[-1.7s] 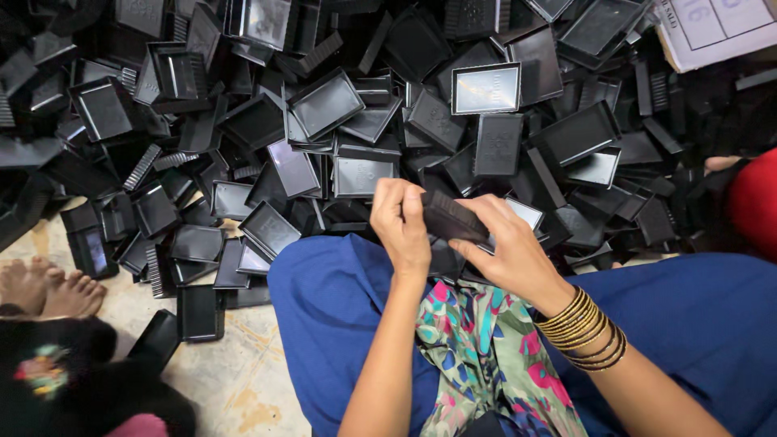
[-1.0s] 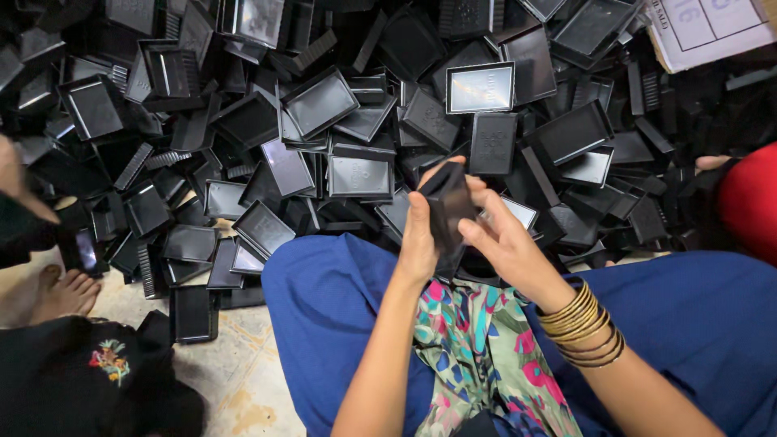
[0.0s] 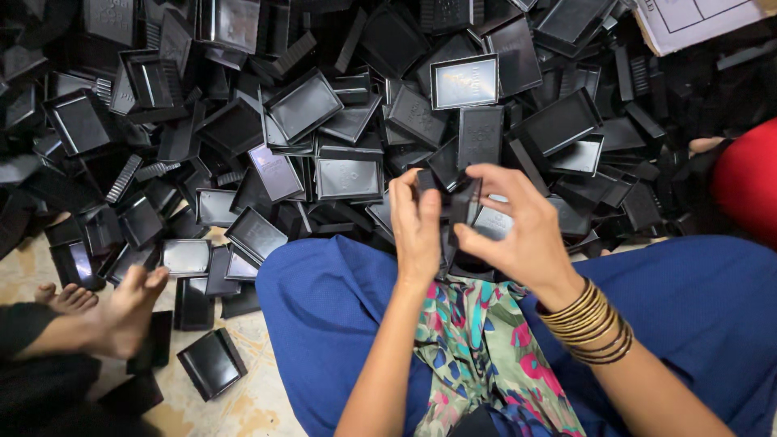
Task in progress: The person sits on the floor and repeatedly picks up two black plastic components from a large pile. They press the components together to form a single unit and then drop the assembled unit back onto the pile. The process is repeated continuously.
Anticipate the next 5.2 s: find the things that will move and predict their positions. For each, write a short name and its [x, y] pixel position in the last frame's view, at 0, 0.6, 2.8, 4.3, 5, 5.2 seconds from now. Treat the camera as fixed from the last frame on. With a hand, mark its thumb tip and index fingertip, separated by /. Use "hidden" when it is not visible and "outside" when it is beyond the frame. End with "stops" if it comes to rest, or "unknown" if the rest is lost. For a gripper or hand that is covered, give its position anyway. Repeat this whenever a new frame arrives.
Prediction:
black ribbed plastic case half: [427, 200] [441, 218] outside hidden hidden hidden
black plastic case lid: [465, 204] [453, 218] outside hidden hidden hidden
black ribbed plastic case half: hidden hidden hidden [297, 156] [421, 209] [436, 202]
black plastic case lid: hidden hidden hidden [504, 183] [443, 202] [451, 198]
left hand: [425, 190]/[428, 175] [421, 191]/[447, 181] [337, 178]/[348, 175] [324, 156]/[287, 155] [413, 189]/[418, 163] [432, 190]/[422, 158]
right hand: [461, 229]/[471, 168] [451, 239]/[452, 174] outside [506, 235]/[510, 216] [444, 248]/[456, 199] [450, 248]/[462, 212]

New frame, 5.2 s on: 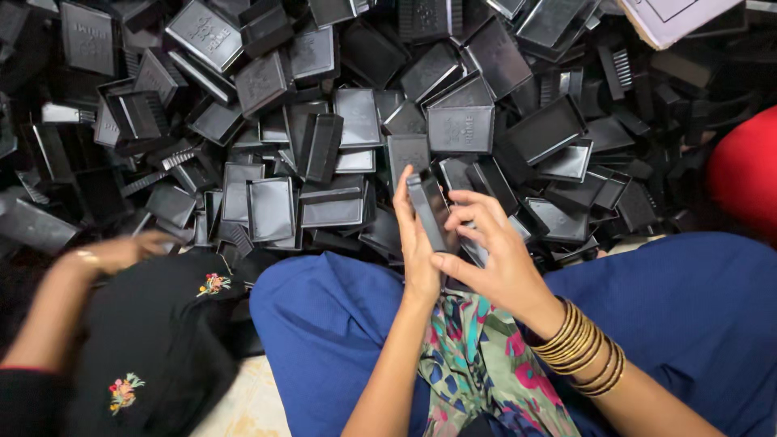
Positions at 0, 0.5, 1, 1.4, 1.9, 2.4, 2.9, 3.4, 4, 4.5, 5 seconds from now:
black ribbed plastic case half: [425, 216] [431, 209] [432, 212] [433, 214] [430, 207] [428, 207] [435, 208] [433, 211] [428, 211] [444, 210] [433, 224]
black plastic case lid: [438, 212] [448, 206] [447, 210] [446, 211] [449, 207] [448, 207] [452, 208] [448, 212] [447, 211] [458, 216] [434, 237]
left hand: [419, 205]/[408, 171] [414, 207]/[419, 169] [412, 210]/[422, 172] [414, 217]/[416, 176] [420, 215]/[419, 176] [415, 217]/[417, 177] [420, 216]/[423, 175] [417, 216]/[420, 176] [414, 218]/[418, 178] [416, 220]/[426, 177] [416, 213]/[407, 212]
right hand: [440, 264]/[450, 226] [446, 247]/[463, 177] [442, 253]/[459, 181] [445, 253]/[459, 183] [447, 250]/[466, 178] [443, 253]/[461, 184] [446, 245]/[469, 176] [441, 251]/[463, 183] [440, 253]/[461, 186] [449, 258]/[465, 190] [453, 254]/[451, 217]

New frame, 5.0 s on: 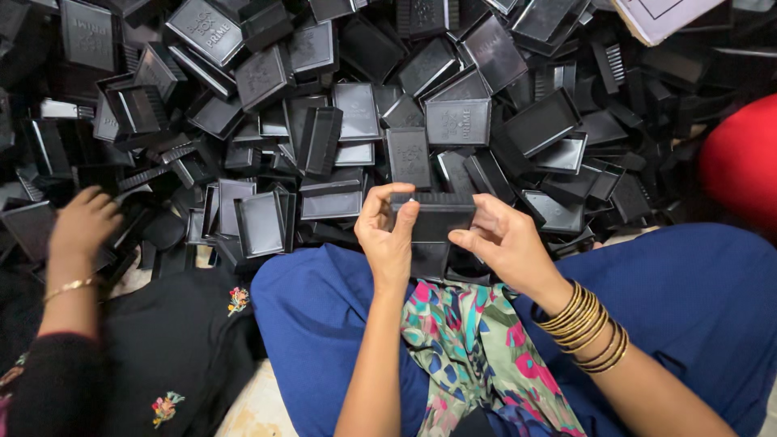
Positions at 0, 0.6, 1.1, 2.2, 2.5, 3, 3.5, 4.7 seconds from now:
black ribbed plastic case half: hidden hidden hidden [308, 197] [322, 197] [360, 193] [362, 198] [372, 204]
black plastic case lid: [321, 142] [321, 142] [321, 142] [338, 104] [348, 106] [377, 183] [378, 192] [386, 198]
left hand: [415, 201]/[407, 200] [366, 207]/[392, 212] [365, 188]/[373, 184] [263, 198]/[273, 160] [276, 194]/[285, 155] [331, 186]/[338, 146] [339, 187]/[351, 148] [347, 189]/[364, 152]
right hand: [452, 240]/[449, 205] [459, 236]/[463, 209] outside [331, 124]/[347, 84] [349, 141]/[360, 105] [375, 214]/[387, 176] [377, 225]/[377, 156] [389, 230]/[393, 158]

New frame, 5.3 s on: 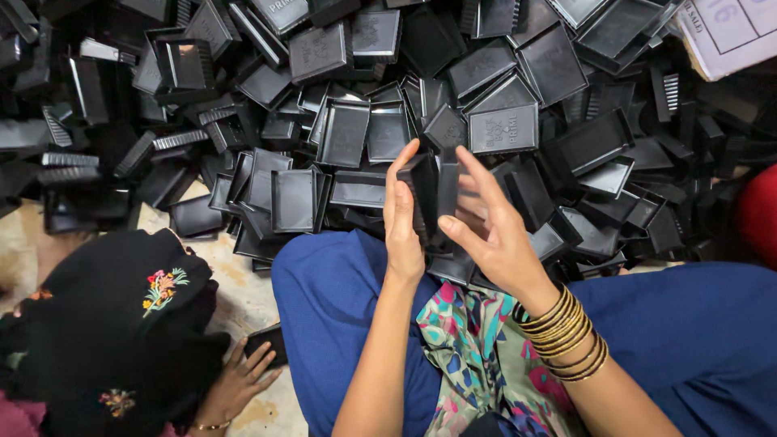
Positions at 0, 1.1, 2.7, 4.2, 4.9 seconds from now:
black ribbed plastic case half: [418, 197] [427, 203] hidden [496, 241] hidden
black plastic case lid: [447, 192] [443, 201] hidden [496, 255] hidden
black ribbed plastic case half: [267, 347] [267, 347] [267, 347] [267, 347] [231, 362]
left hand: [396, 183]/[415, 146] [410, 182]/[433, 150] [559, 193]/[549, 154] [476, 206]/[467, 229] [328, 271]/[311, 242]
right hand: [441, 225]/[463, 152] [437, 235]/[459, 164] [544, 228]/[559, 160] [520, 274]/[530, 217] outside

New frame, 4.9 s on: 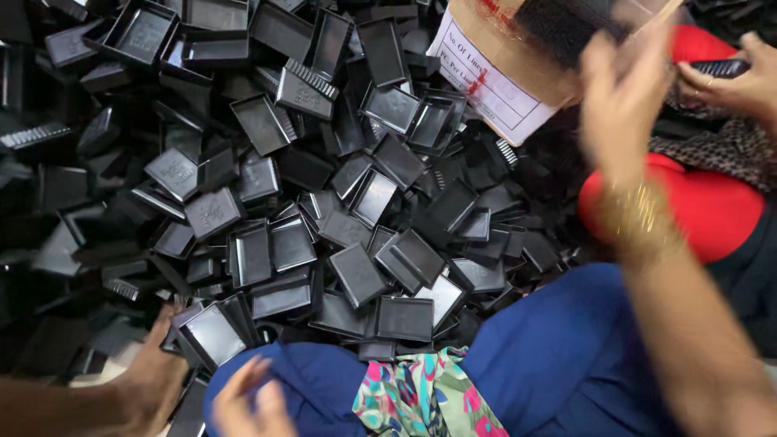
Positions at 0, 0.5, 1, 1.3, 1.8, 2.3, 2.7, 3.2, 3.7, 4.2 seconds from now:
black ribbed plastic case half: outside outside outside [355, 317] [366, 300] [361, 302] [361, 314] stops
black plastic case lid: [410, 259] [410, 259] [410, 259] [412, 252] [375, 295] [370, 298] [370, 309] stops
left hand: [260, 383]/[239, 361] outside outside/[168, 425] [373, 339]/[325, 289] [345, 304]/[352, 281] [358, 303]/[351, 282] [342, 305]/[343, 279] [343, 306]/[348, 279] stops
right hand: [593, 63]/[600, 64] [457, 181]/[448, 168] [392, 322]/[390, 294] [419, 275]/[427, 248] [403, 287]/[391, 269] [384, 325]/[379, 289] [380, 336]/[372, 279] stops

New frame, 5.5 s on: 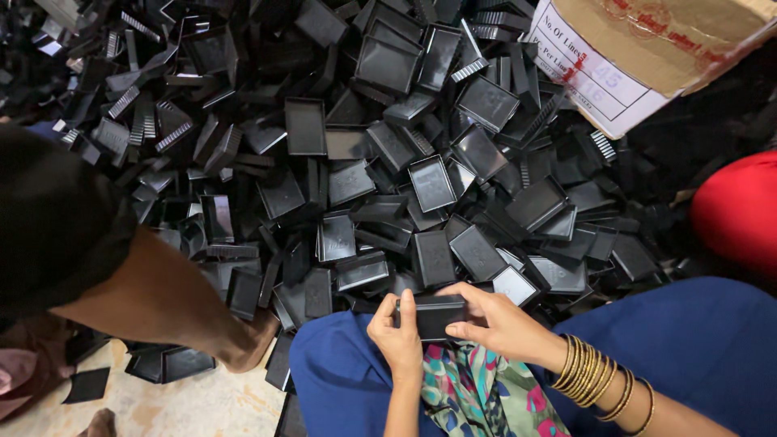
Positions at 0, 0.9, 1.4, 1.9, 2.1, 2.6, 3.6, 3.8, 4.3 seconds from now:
black ribbed plastic case half: [432, 313] [444, 311] [514, 192] hidden hidden hidden hidden hidden hidden
black plastic case lid: [433, 322] [445, 320] [518, 198] hidden hidden hidden hidden hidden hidden
black plastic case lid: [433, 259] [433, 259] [433, 259] [433, 259] [433, 259] [423, 253] [434, 285] [444, 283] [447, 279]
left hand: [410, 293]/[407, 315] [402, 297]/[421, 307] [385, 302]/[404, 288] [388, 290]/[406, 291] [377, 293]/[400, 296] [436, 280]/[409, 258] [400, 278]/[417, 255] [412, 276]/[429, 257] [418, 274]/[433, 252]
right hand: [449, 332]/[441, 298] [459, 327]/[455, 303] [557, 189]/[562, 166] [554, 91]/[554, 79] [449, 204]/[447, 191] [470, 273]/[468, 260] [580, 195]/[602, 179] [608, 179]/[620, 175] [527, 229]/[525, 212]

